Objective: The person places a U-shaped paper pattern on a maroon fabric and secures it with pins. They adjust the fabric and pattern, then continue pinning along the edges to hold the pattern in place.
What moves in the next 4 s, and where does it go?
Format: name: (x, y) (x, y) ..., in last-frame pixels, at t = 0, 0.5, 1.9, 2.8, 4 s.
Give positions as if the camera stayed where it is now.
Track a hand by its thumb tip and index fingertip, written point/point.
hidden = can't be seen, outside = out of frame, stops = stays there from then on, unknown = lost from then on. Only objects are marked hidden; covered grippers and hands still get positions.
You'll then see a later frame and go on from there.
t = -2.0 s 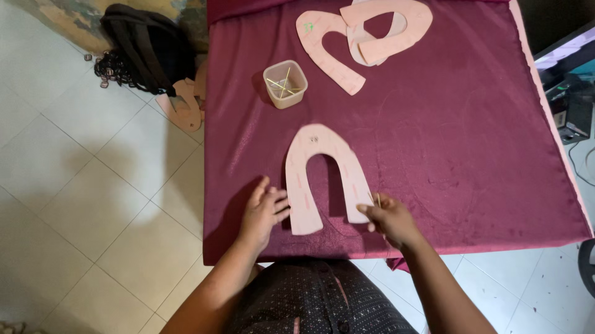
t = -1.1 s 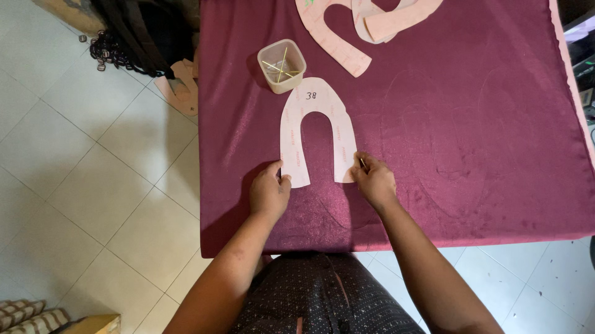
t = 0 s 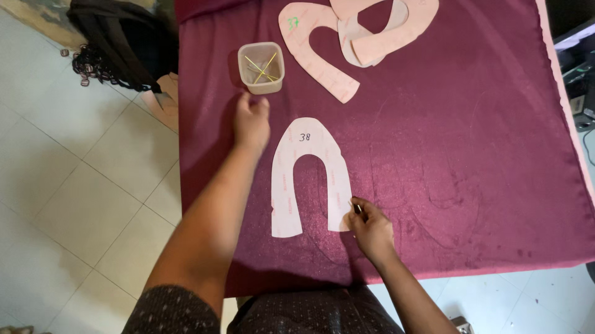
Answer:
thin yellow marking stick: (359, 208) (360, 191) (355, 189) (352, 191) hidden
left hand: (268, 84)/(247, 74) (285, 224)/(271, 192) (278, 215)/(269, 187) (269, 221)/(261, 191) (267, 221)/(262, 192)
right hand: (351, 212)/(356, 199) (352, 196)/(354, 186) (347, 191)/(348, 180) (342, 210)/(341, 180) (334, 208)/(342, 181)

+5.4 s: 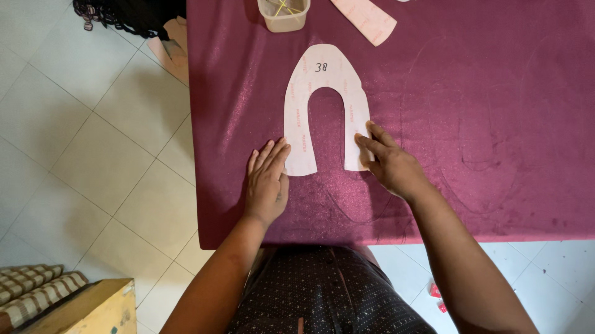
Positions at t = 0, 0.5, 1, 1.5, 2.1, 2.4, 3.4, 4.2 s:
left hand: (282, 170)/(287, 145) (283, 168)/(290, 145) (287, 226)/(297, 209) (262, 215)/(270, 200) (289, 164)/(281, 133) (288, 162)/(283, 134) (296, 163)/(300, 133) (300, 165)/(299, 140)
right hand: (365, 163)/(357, 137) (367, 161)/(360, 135) (368, 150)/(373, 123) (363, 146)/(374, 129) (361, 152)/(375, 132) (360, 153)/(373, 132) (363, 155)/(375, 132) (363, 158)/(373, 134)

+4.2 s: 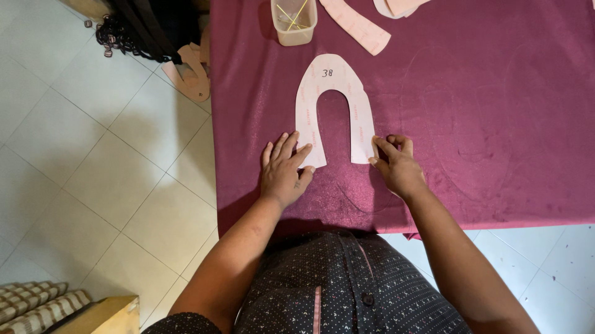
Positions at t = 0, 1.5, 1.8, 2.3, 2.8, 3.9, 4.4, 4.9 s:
left hand: (312, 167)/(310, 145) (308, 167)/(308, 147) (300, 160)/(307, 145) (303, 162)/(304, 140) (298, 171)/(303, 146) (289, 182)/(295, 165) (273, 176)/(283, 171) (266, 186)/(275, 181)
right hand: (369, 160)/(376, 139) (374, 159)/(377, 151) (369, 162)/(382, 153) (371, 168)/(384, 150) (372, 172)/(385, 155) (379, 161)/(378, 151) (375, 161)/(381, 150) (314, 212)/(328, 205)

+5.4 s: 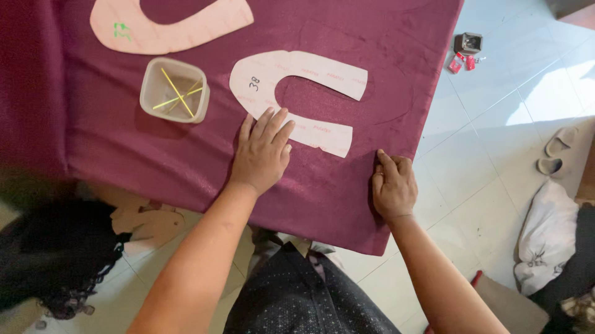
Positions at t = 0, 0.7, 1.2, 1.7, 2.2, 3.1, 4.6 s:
left hand: (289, 148)/(291, 123) (284, 151)/(289, 128) (279, 145)/(286, 121) (278, 144)/(284, 121) (275, 141)/(284, 122) (267, 94)/(249, 62) (271, 92)/(248, 61)
right hand: (379, 169)/(379, 153) (373, 172)/(375, 153) (328, 174)/(345, 163) (328, 175)/(346, 163) (329, 174)/(347, 161) (340, 163)/(347, 164) (341, 163)/(349, 165)

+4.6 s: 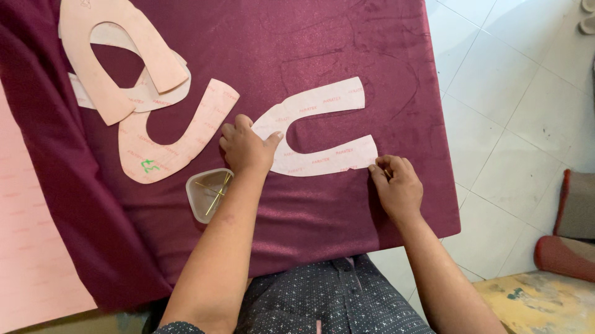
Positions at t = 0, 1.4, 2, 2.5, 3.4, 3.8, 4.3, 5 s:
left hand: (280, 138)/(248, 123) (280, 139)/(250, 124) (328, 159)/(300, 128) (330, 158)/(307, 125) (355, 202)/(323, 196) (360, 197)/(330, 192) (362, 163)/(330, 169) (351, 122)/(335, 139)
right hand: (372, 166)/(380, 164) (374, 172)/(379, 166) (375, 171)/(380, 164) (374, 174)/(379, 165) (546, 253)/(547, 254) (528, 159)/(517, 153) (413, 98)/(397, 90) (353, 90)/(329, 92)

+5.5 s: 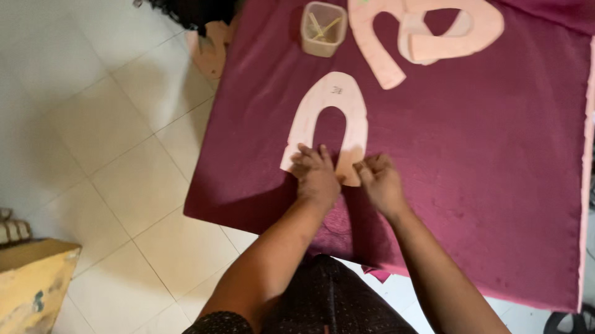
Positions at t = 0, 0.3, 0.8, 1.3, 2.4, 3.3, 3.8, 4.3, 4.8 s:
thin yellow marking stick: hidden hidden (283, 159) (282, 156) hidden hidden (338, 66) (364, 84) (370, 99)
left hand: (341, 174)/(320, 142) (331, 185)/(329, 156) (336, 192)/(328, 161) (338, 192)/(325, 158) (347, 179)/(316, 144) (338, 187)/(338, 125) (338, 184)/(343, 127) stops
right hand: (356, 162)/(358, 165) (307, 150)/(305, 146) (288, 153)/(286, 153) (286, 152)/(286, 150) (297, 114)/(296, 118) (332, 57)/(332, 58) (334, 56)/(334, 56) (364, 72)/(366, 75) (377, 92)/(375, 99)

